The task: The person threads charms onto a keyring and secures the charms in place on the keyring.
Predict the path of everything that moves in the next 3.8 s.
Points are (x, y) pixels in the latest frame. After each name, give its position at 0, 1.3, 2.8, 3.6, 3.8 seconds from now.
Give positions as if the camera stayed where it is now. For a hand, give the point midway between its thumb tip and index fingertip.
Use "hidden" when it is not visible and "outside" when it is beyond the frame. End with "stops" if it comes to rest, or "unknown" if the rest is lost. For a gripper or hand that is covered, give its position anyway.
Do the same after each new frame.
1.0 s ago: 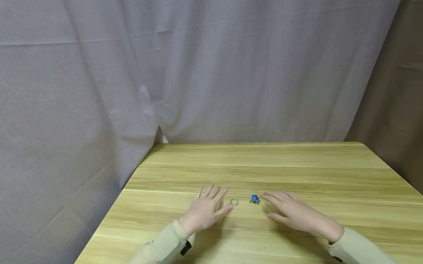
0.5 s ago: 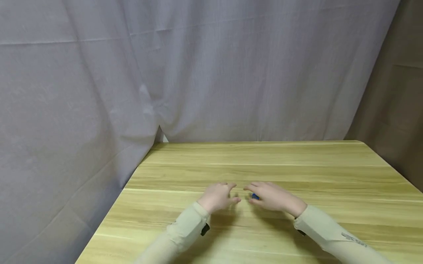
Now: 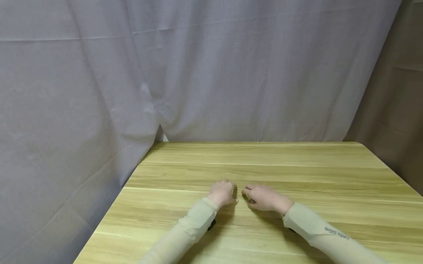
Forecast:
metal keyring: (235, 201) hidden (249, 180) (244, 173) (243, 174)
left hand: (243, 196) (243, 199) (255, 179) (250, 173) (250, 173)
right hand: (253, 200) (257, 199) (261, 174) (258, 172) (257, 171)

